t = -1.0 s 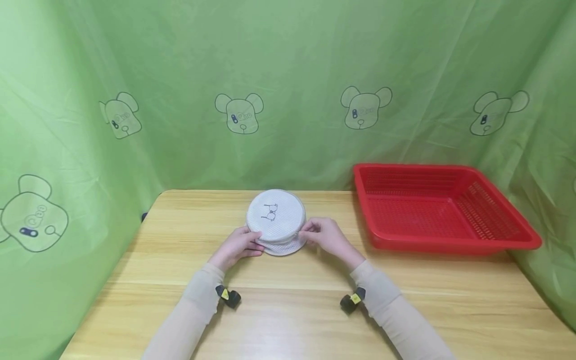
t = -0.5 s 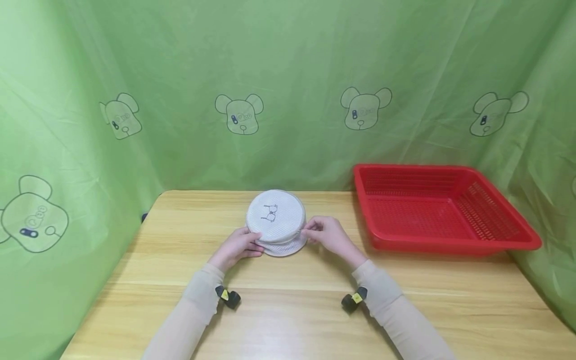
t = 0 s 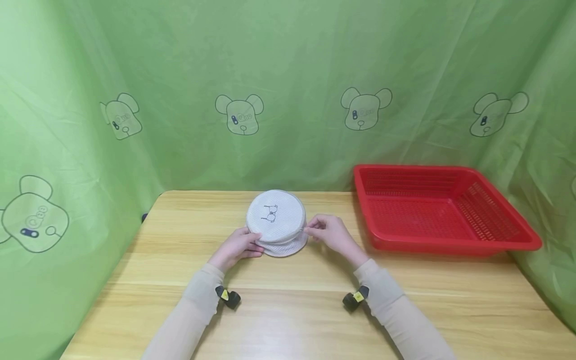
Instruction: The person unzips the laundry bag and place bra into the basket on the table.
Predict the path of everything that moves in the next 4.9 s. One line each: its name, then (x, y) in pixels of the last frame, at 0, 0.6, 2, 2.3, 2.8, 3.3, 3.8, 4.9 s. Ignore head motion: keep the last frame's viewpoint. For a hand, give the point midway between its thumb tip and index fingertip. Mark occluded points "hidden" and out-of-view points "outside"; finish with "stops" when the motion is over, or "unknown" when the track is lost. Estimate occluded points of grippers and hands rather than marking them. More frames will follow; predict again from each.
right hand: (320, 229) (321, 228) (325, 222) (327, 220) (327, 219) (327, 221) (327, 221) (319, 230)

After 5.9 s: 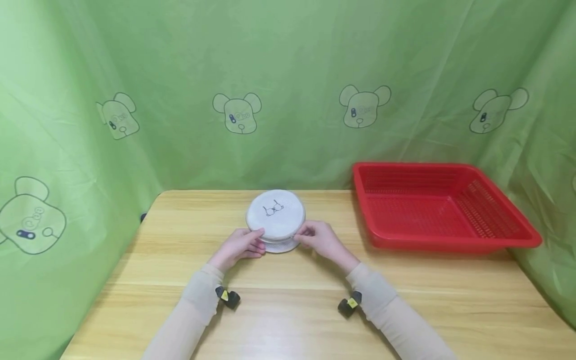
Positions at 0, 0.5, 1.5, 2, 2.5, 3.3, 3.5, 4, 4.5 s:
right hand: (309, 237) (308, 238) (310, 237) (312, 236) (314, 234) (317, 231) (317, 232) (319, 230) (320, 227)

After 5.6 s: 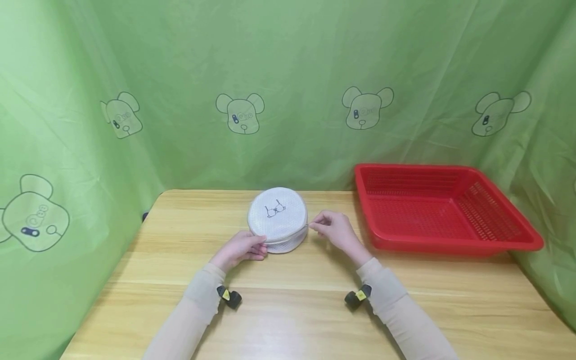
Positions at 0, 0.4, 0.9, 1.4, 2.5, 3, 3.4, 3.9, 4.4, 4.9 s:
right hand: (325, 224) (325, 225) (322, 230) (317, 235) (307, 243) (308, 242) (309, 242) (313, 238) (315, 236) (317, 234)

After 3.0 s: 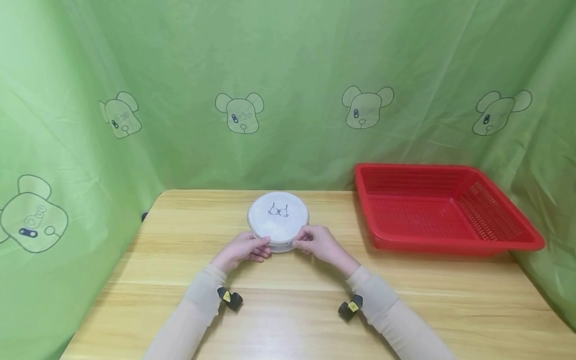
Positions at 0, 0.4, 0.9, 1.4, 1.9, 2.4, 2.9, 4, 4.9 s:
right hand: (308, 242) (309, 242) (313, 238) (315, 236) (317, 234) (319, 233) (320, 233) (323, 229) (325, 227)

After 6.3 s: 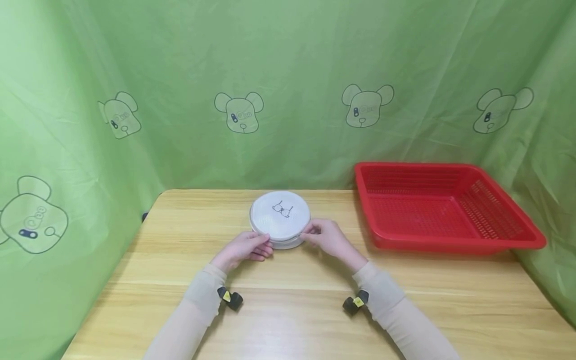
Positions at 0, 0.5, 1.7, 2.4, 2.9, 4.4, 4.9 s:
right hand: (315, 236) (310, 239) (313, 237) (319, 232) (321, 230) (326, 224) (326, 224)

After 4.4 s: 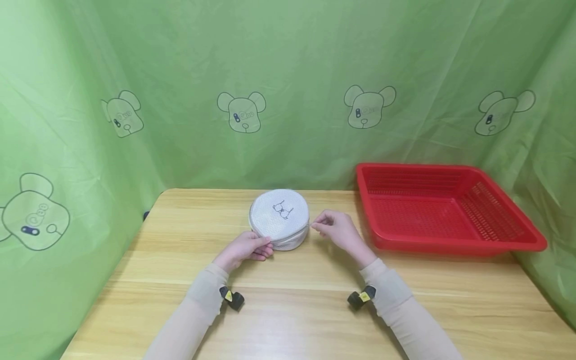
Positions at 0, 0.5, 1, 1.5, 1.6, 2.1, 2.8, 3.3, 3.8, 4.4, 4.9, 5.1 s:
right hand: (327, 224) (327, 224) (325, 227) (320, 231) (319, 232) (315, 235) (310, 241) (308, 242) (309, 241) (312, 239) (315, 236) (316, 235)

